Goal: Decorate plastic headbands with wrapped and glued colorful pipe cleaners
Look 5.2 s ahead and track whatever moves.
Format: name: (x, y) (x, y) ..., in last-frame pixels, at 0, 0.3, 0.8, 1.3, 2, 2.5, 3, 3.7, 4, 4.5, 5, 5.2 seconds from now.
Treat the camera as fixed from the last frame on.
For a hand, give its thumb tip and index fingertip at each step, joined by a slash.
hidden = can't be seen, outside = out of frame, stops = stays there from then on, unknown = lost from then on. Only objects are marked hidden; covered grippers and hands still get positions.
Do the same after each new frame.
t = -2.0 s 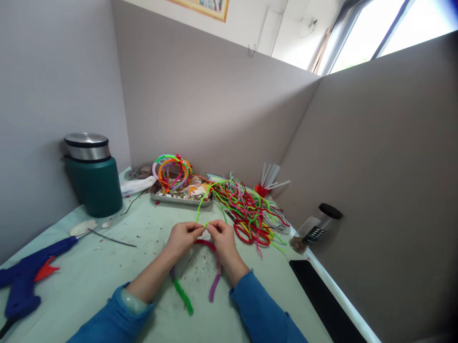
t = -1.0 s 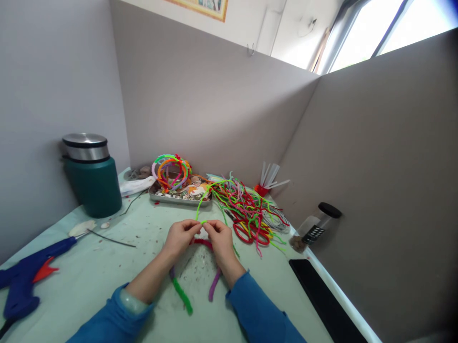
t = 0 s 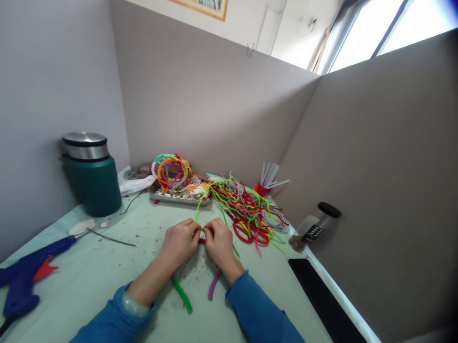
multicolored pipe-cleaner-wrapped headband: (202, 241) (202, 241) (202, 241) (202, 241) (202, 241) (202, 241) (202, 241) (197, 241) (197, 238) (201, 228) stops
small lime green pipe cleaner coil: (202, 229) (204, 226) (202, 225) (202, 228) (200, 228) (202, 225) (200, 227) (194, 236) (195, 234) (198, 225) stops
right hand: (208, 230)/(205, 232) (208, 226)/(206, 228) (206, 226)/(203, 224) (207, 228)/(204, 230) (205, 228)/(201, 230) (207, 224)/(204, 226) (204, 226)/(201, 230) (205, 239)/(206, 240) (203, 238)/(203, 238) (205, 230)/(205, 230) stops

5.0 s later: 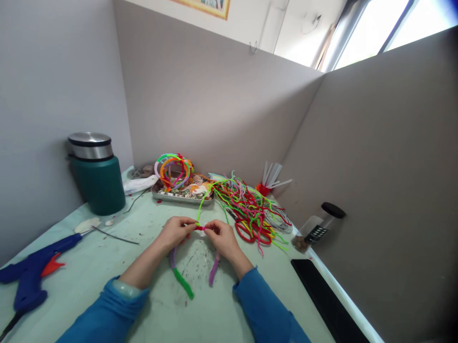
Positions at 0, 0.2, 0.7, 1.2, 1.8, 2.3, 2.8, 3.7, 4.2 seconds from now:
multicolored pipe-cleaner-wrapped headband: (201, 228) (201, 228) (201, 230) (198, 243) (194, 245) (191, 254) stops
small lime green pipe cleaner coil: (198, 225) (198, 225) (198, 227) (199, 229) (200, 232) (202, 235) outside (134, 228) (132, 228)
blue hot glue gun: (36, 264) (36, 264) (36, 264) (36, 264) (31, 260) (83, 212) (146, 204) (166, 230) (163, 232)
left hand: (198, 225)/(198, 226) (199, 225)/(199, 229) (200, 230)/(199, 234) (200, 230)/(198, 226) (201, 238)/(206, 237) (201, 238)/(204, 236) (198, 326)/(202, 318) (132, 230)/(133, 229) (131, 229)/(133, 229)
right hand: (207, 230)/(205, 230) (208, 228)/(205, 230) (208, 229)/(205, 230) (109, 257)/(115, 256) (21, 311)/(47, 251) (61, 245)/(77, 219) (135, 229)/(132, 217) (155, 238)/(153, 247) (153, 242)/(154, 260)

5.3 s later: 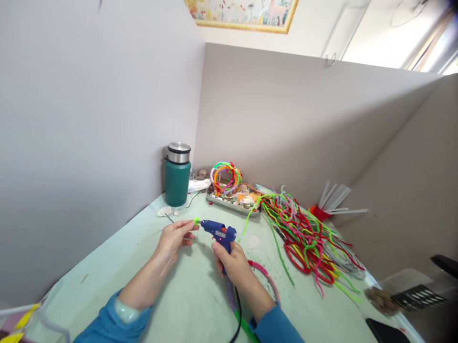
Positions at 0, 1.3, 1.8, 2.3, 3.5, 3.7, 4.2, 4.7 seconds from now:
small lime green pipe cleaner coil: (196, 221) (196, 221) (197, 221) (197, 222) (244, 223) (242, 222) (216, 198) (167, 210)
blue hot glue gun: (220, 234) (221, 234) (220, 234) (223, 234) (274, 243) (275, 243) (258, 233) (243, 233)
left hand: (198, 222)/(196, 222) (197, 222)/(195, 222) (198, 223)/(196, 223) (199, 223)/(196, 223) (247, 224)/(242, 223) (246, 224)/(239, 224) (217, 201)/(213, 199) (167, 211)/(165, 212)
right hand: (213, 242)/(214, 254) (212, 241)/(210, 242) (212, 242)/(209, 242) (213, 240)/(210, 241) (266, 249)/(258, 248) (264, 248)/(257, 249) (257, 245)/(253, 240) (243, 241)/(240, 239)

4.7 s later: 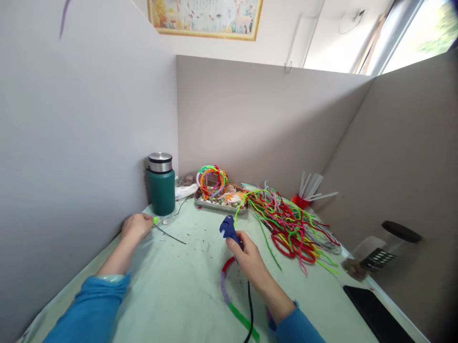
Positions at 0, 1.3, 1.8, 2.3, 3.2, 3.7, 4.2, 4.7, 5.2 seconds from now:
multicolored pipe-cleaner-wrapped headband: (230, 261) (230, 261) (230, 261) (230, 261) (247, 247) (253, 241) (257, 241) (265, 235) (271, 236)
small lime green pipe cleaner coil: (156, 220) (205, 221) (203, 220) (206, 201) (242, 236) (246, 234) (249, 238) (255, 232) (258, 231)
blue hot glue gun: (229, 230) (216, 250) (197, 252) (197, 231) stops
small off-white glue drip pad: hidden (201, 232) (204, 231) (211, 217) stops
left hand: (156, 221)/(154, 222) (210, 220)/(204, 221) (206, 219)/(202, 220) (206, 200)/(205, 203) (241, 232)/(240, 237) (245, 232)/(245, 237) (247, 236)/(247, 241) (254, 237)/(257, 227) (255, 237)/(265, 231)
right hand: (230, 238)/(228, 237) (220, 264)/(219, 257) (199, 264)/(206, 257) (196, 240)/(204, 235) (255, 252)/(255, 254) (261, 248)/(260, 251) (261, 247)/(261, 250) (270, 245)/(267, 246) (270, 244)/(267, 243)

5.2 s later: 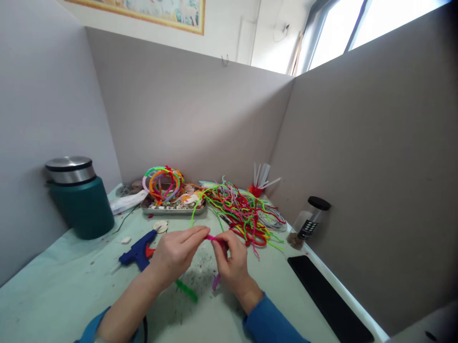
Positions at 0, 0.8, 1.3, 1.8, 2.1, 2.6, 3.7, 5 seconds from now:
multicolored pipe-cleaner-wrapped headband: (210, 237) (210, 232) (197, 237) (194, 235) (196, 230) (196, 236) (202, 236) (197, 237)
left hand: (200, 241)/(210, 231) (201, 234)/(205, 233) (204, 237)/(207, 238) (201, 233)/(204, 235) (193, 225)/(197, 225) (196, 235)/(202, 230) (192, 237)/(193, 245) (193, 238)/(192, 246)
right hand: (216, 243)/(214, 243) (223, 236)/(224, 234) (216, 242)/(204, 231) (211, 238)/(206, 223) (215, 237)/(212, 236) (210, 241)/(205, 243) (217, 240)/(212, 239) (217, 240)/(211, 244)

